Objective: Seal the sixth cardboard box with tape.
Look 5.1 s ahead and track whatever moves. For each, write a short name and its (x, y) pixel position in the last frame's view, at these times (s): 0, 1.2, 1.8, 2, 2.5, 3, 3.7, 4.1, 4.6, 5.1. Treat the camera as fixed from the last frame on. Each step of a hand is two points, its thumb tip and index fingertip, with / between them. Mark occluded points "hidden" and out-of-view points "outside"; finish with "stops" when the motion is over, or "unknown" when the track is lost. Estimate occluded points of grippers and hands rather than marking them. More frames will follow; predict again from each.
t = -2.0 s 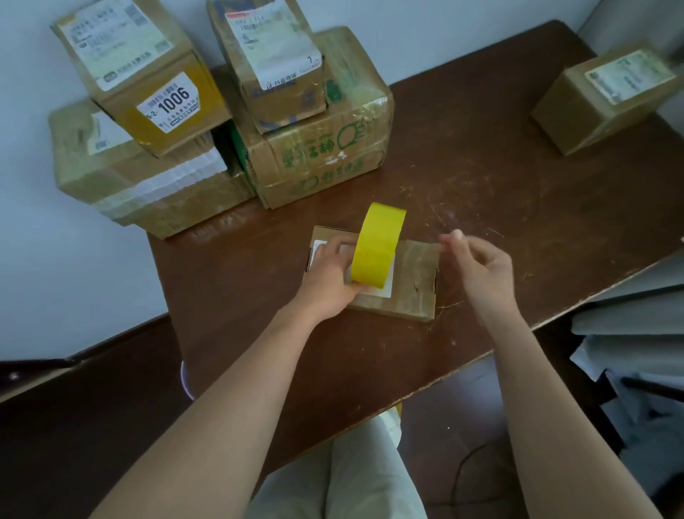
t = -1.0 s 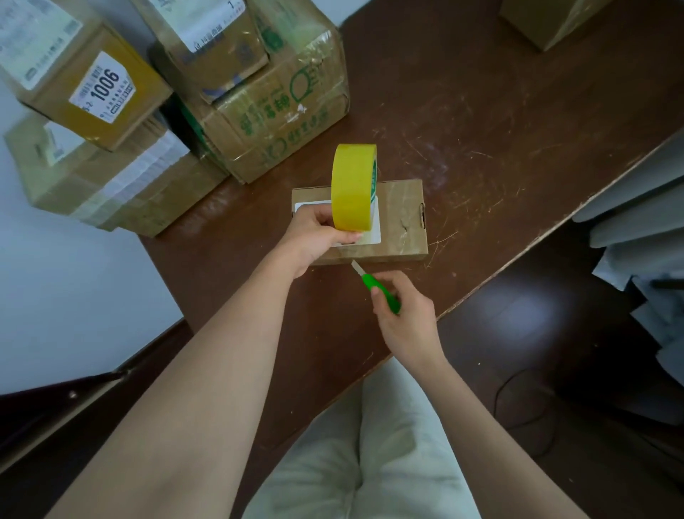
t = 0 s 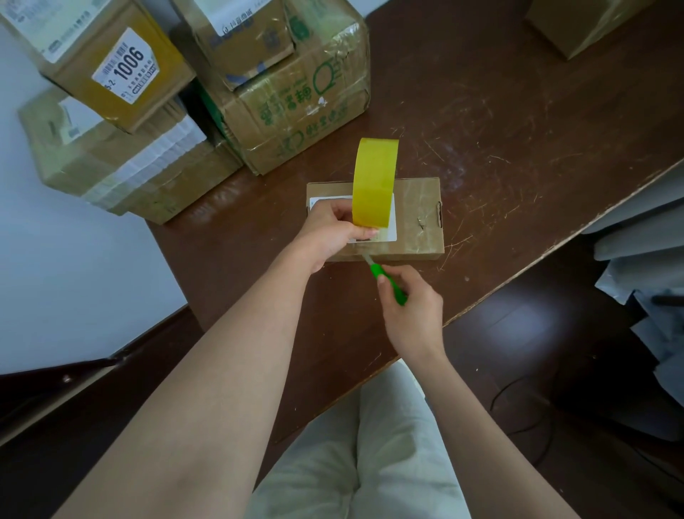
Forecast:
yellow tape roll: (375, 183) (357, 159) (513, 124) (555, 116) (530, 158) (532, 163) (527, 169) stops
green utility knife: (386, 280) (446, 213) (464, 241) stops
left hand: (377, 235)/(377, 214) (375, 210)/(370, 194) (469, 185)/(456, 166) (495, 191)/(492, 178) (485, 200)/(468, 183) (498, 192)/(479, 188) (331, 216)/(320, 215) (335, 220)/(313, 218) stops
right hand: (386, 275)/(381, 270) (419, 194)/(422, 182) (479, 160)/(491, 139) (514, 163)/(529, 138) (503, 201)/(513, 185) (513, 209)/(521, 187) (377, 209)/(387, 193) (344, 206)/(363, 178) (336, 199)/(365, 179) (362, 178)/(369, 185)

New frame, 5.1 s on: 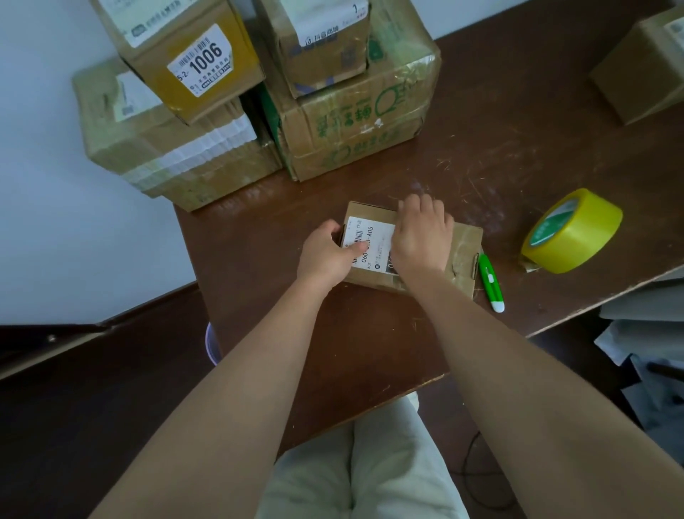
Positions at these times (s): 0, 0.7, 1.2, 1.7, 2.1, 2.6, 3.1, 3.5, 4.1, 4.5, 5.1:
yellow tape roll: (572, 231) (572, 231) (572, 231) (572, 231) (572, 231) (572, 231) (585, 229) (627, 217) (606, 227) (516, 245) (453, 235)
small flat cardboard box with white labels: (410, 250) (354, 264) (356, 257) (360, 255) (360, 257) (366, 260) stops
green utility knife: (489, 280) (489, 280) (495, 304) (473, 237) stops
left hand: (365, 242)/(348, 237) (352, 241)/(303, 230) (353, 237)/(309, 214) (349, 246)/(317, 225) (352, 248)/(324, 228) (392, 232)/(393, 202) (484, 284)/(489, 280) (551, 270)/(543, 252) (527, 255)/(528, 253) (457, 270)/(464, 272) (360, 261)/(364, 265)
right hand: (403, 206)/(407, 213) (419, 257)/(413, 265) (482, 304)/(484, 281) (382, 240)/(397, 222) (383, 241)/(398, 223) (515, 288)/(540, 281) (520, 244)/(526, 237) (568, 249)/(564, 233) (595, 231)/(554, 226) (488, 230)/(478, 251) (400, 251)/(420, 239)

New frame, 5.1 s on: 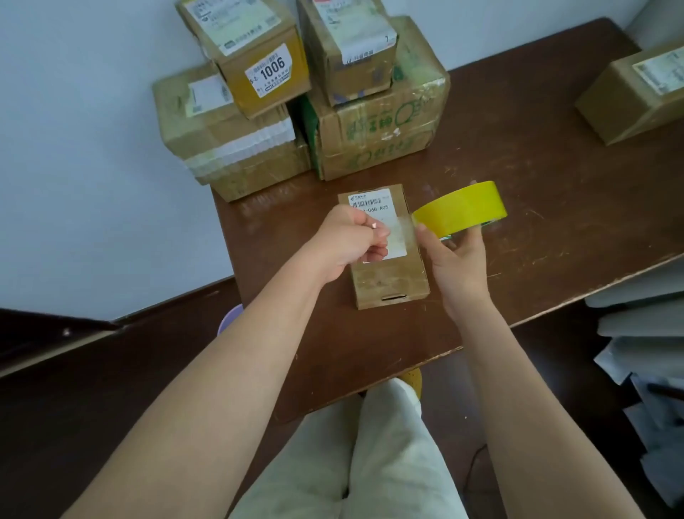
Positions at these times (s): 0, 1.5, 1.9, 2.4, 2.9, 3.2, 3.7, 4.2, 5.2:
yellow tape roll: (460, 210) (466, 220) (452, 219) (467, 226) (479, 225) (473, 233) (464, 246) (463, 251) (445, 237)
left hand: (381, 236)/(384, 238) (380, 234)/(382, 249) (383, 233)/(378, 235) (423, 224)/(415, 226) (380, 243)/(376, 243) (364, 250)/(359, 246) (372, 283)/(356, 251) (372, 284)/(356, 253) (369, 277)/(347, 254)
right hand: (415, 226)/(432, 215) (445, 219)/(446, 198) (435, 224)/(442, 224) (487, 221)/(465, 224) (436, 235)/(460, 215) (416, 245)/(443, 230) (400, 278)/(455, 248) (398, 279)/(456, 254) (379, 275)/(440, 234)

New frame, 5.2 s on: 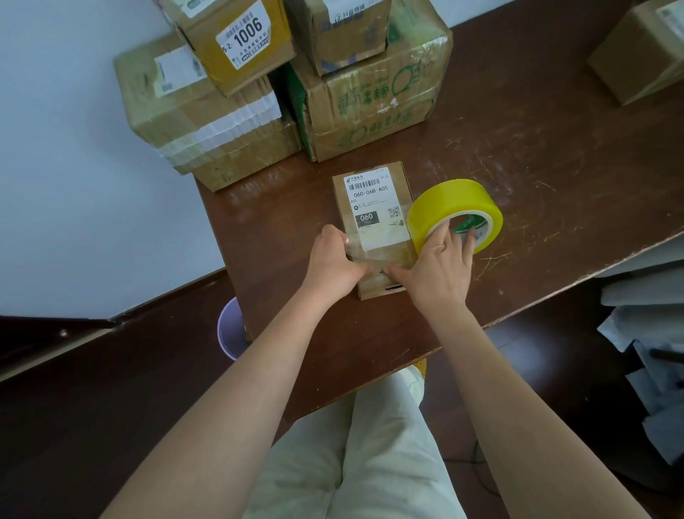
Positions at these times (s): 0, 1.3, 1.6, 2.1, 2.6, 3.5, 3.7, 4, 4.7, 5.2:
yellow tape roll: (454, 218) (470, 229) (469, 227) (464, 233) (459, 233) (457, 242) (459, 240) (462, 239) (510, 226) (470, 232)
left hand: (372, 266)/(347, 243) (350, 255)/(353, 261) (344, 258)/(352, 263) (341, 262)/(326, 250) (342, 266)/(328, 255) (375, 253)/(366, 221) (372, 236)/(364, 212) (399, 225)/(376, 195) (393, 222)/(376, 195) (372, 216)/(340, 200)
right hand: (382, 263)/(447, 215) (422, 238)/(442, 220) (413, 237)/(437, 232) (414, 251)/(440, 249) (415, 254)/(434, 250) (413, 254)/(420, 236) (406, 258)/(412, 248) (415, 245)/(462, 203) (456, 235)/(472, 230) (438, 254)/(455, 207)

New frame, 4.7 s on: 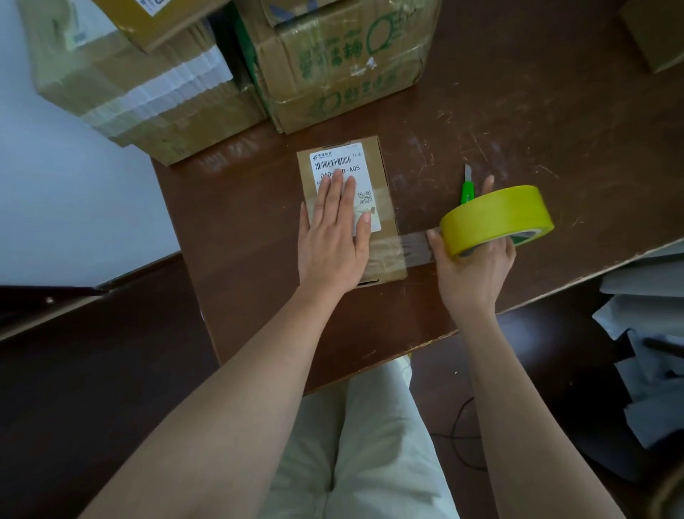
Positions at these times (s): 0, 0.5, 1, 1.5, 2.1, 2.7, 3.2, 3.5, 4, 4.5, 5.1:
yellow tape roll: (496, 220) (451, 225) (430, 212) (365, 212) (353, 228) (363, 235) (349, 232) (353, 230) (339, 255) (379, 213) (413, 180)
small flat cardboard box with white labels: (352, 212) (351, 212) (319, 208) (291, 206) (273, 216) (276, 214) (257, 212) (269, 206) (309, 226) (314, 226) (318, 225)
left hand: (362, 212)/(347, 178) (338, 203)/(306, 182) (298, 206)/(277, 194) (295, 198)/(250, 167) (292, 200)/(235, 153) (293, 198)/(236, 151) (278, 182)/(223, 165) (284, 198)/(217, 164) (298, 237)/(281, 196) (312, 235)/(290, 197) (309, 238)/(289, 197)
right hand: (434, 229)/(454, 222) (415, 247)/(434, 196) (371, 228)/(403, 184) (309, 234)/(331, 178) (305, 226)/(365, 178) (317, 233)/(371, 191) (302, 252)/(313, 257) (325, 227)/(336, 208) (288, 281)/(317, 249) (329, 237)/(349, 182) (366, 212)/(390, 206)

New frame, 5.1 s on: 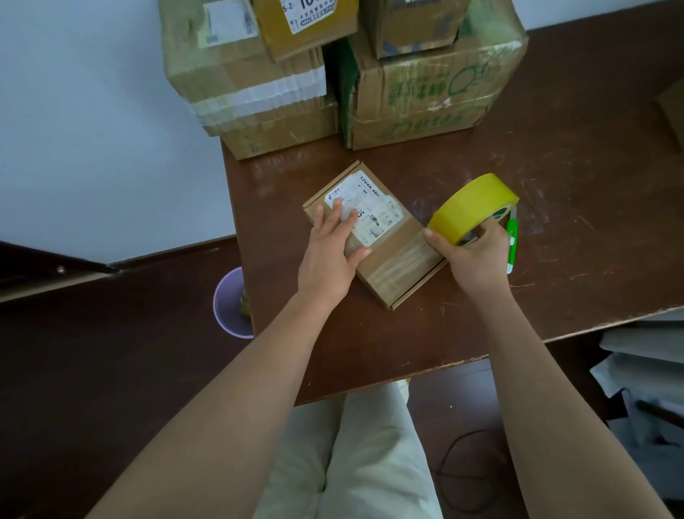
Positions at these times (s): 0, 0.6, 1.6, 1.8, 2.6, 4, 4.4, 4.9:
yellow tape roll: (472, 209) (468, 209) (454, 249) (459, 246) (473, 242) (421, 257) (422, 255) (421, 241)
small flat cardboard box with white labels: (376, 235) (374, 234) (357, 240) (360, 238) (372, 234) (338, 237) (344, 234) (369, 234)
left hand: (364, 246)/(352, 206) (364, 245)/(352, 206) (405, 226)/(351, 204) (406, 227)/(347, 196) (412, 212)/(337, 158) (362, 216)/(307, 208) (350, 220)/(317, 206) (361, 253)/(352, 223)
right hand: (424, 231)/(445, 229) (421, 231)/(435, 236) (409, 261)/(411, 264) (420, 244)/(416, 245) (442, 225)/(489, 184) (388, 251)/(376, 242) (401, 235)/(422, 201) (385, 266)/(393, 238)

